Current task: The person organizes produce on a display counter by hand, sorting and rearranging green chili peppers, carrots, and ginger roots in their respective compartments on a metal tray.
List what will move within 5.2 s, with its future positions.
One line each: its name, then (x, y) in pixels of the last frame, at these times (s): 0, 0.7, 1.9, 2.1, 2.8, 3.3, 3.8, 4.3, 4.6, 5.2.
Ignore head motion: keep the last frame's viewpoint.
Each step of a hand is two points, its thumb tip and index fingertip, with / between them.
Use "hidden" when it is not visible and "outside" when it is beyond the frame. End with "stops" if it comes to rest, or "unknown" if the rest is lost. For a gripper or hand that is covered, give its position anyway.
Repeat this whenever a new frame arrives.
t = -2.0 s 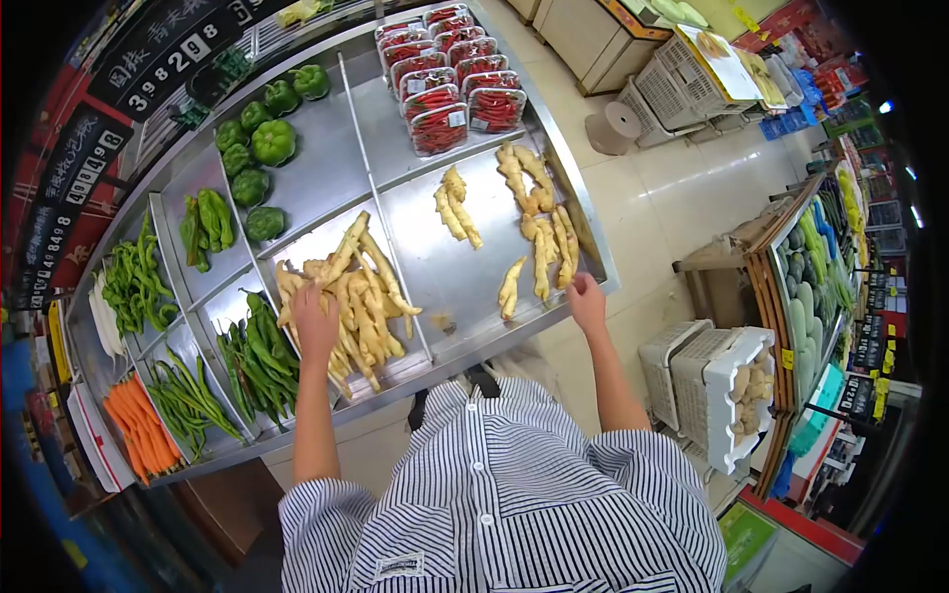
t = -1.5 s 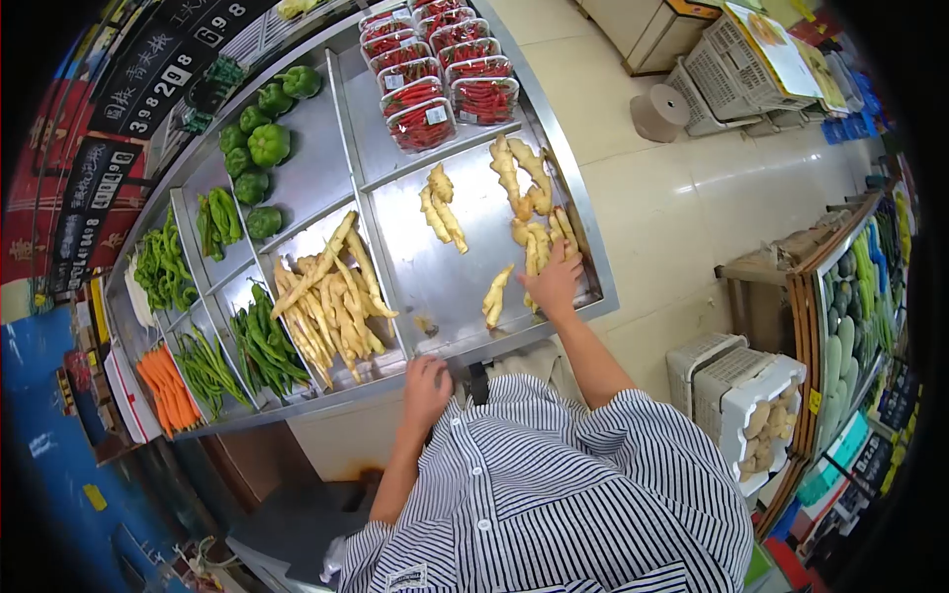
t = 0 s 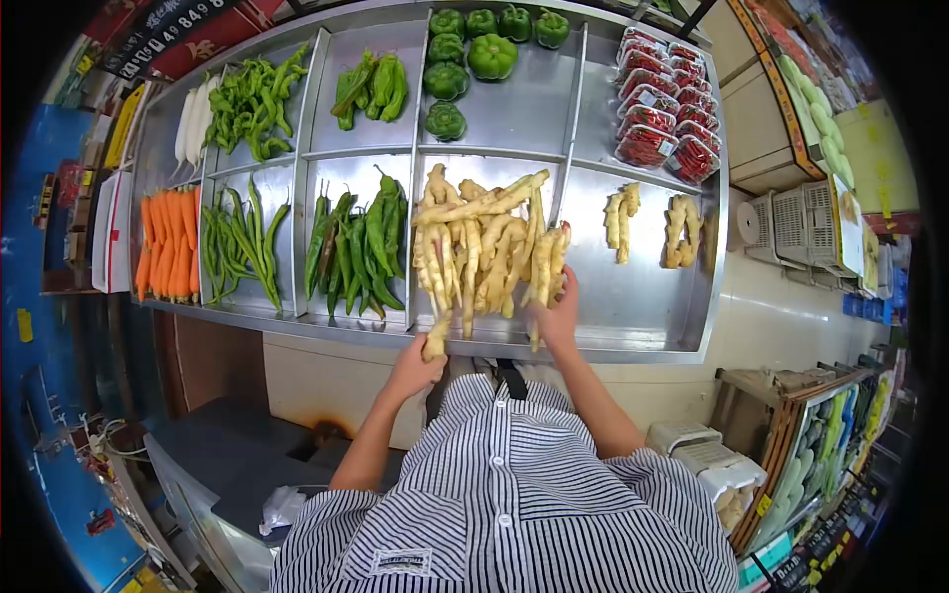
small ginger root: (436, 338) (458, 201) hidden hidden hidden hidden hidden hidden hidden hidden
long ginger cluster with reddish tip: (547, 268) (574, 303) (459, 165) stops
slender knobby ginger root: (620, 219) (620, 219) (620, 219) (620, 219) (623, 212) (578, 268) (528, 302) (478, 336) (444, 358) (378, 361)
forked ginger root: (682, 230) (682, 230) (682, 230) (682, 230) (682, 230) (683, 232) (667, 254) (651, 274) (611, 289) (465, 184)
left hand: (444, 358)/(432, 343) (458, 227)/(444, 202) (360, 409)/(356, 403) (374, 387)/(370, 380) (636, 239)/(614, 205) (596, 277)/(574, 257) unknown
right hand: (532, 300)/(561, 266) (556, 334)/(590, 311) (489, 172)/(489, 158) (521, 183)/(522, 172) (689, 394)/(689, 394) (690, 271)/(703, 253) unknown

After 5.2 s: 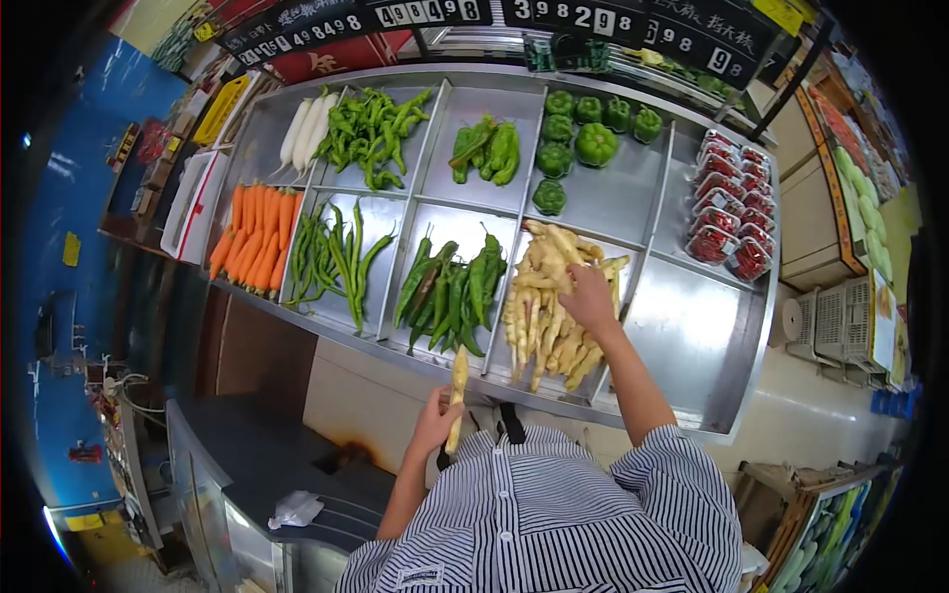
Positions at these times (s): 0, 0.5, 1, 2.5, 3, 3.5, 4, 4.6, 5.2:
slender knobby ginger root: (457, 396) (409, 302) (442, 324) hidden hidden hidden hidden hidden hidden
forked ginger root: (562, 258) (576, 248) (618, 280) (625, 289) stops
left hand: (461, 405)/(451, 386) (408, 314)/(407, 293) (437, 337)/(443, 318) (511, 578)/(576, 552) (191, 580)/(186, 579) outside/(155, 589) outside unknown
right hand: (565, 297)/(571, 271) (579, 263)/(579, 257) (625, 298)/(626, 296) (625, 397)/(625, 396) (539, 421)/(543, 418) (531, 430)/(536, 427) (600, 457)/(603, 454) (653, 437)/(656, 434) (695, 405)/(697, 403)

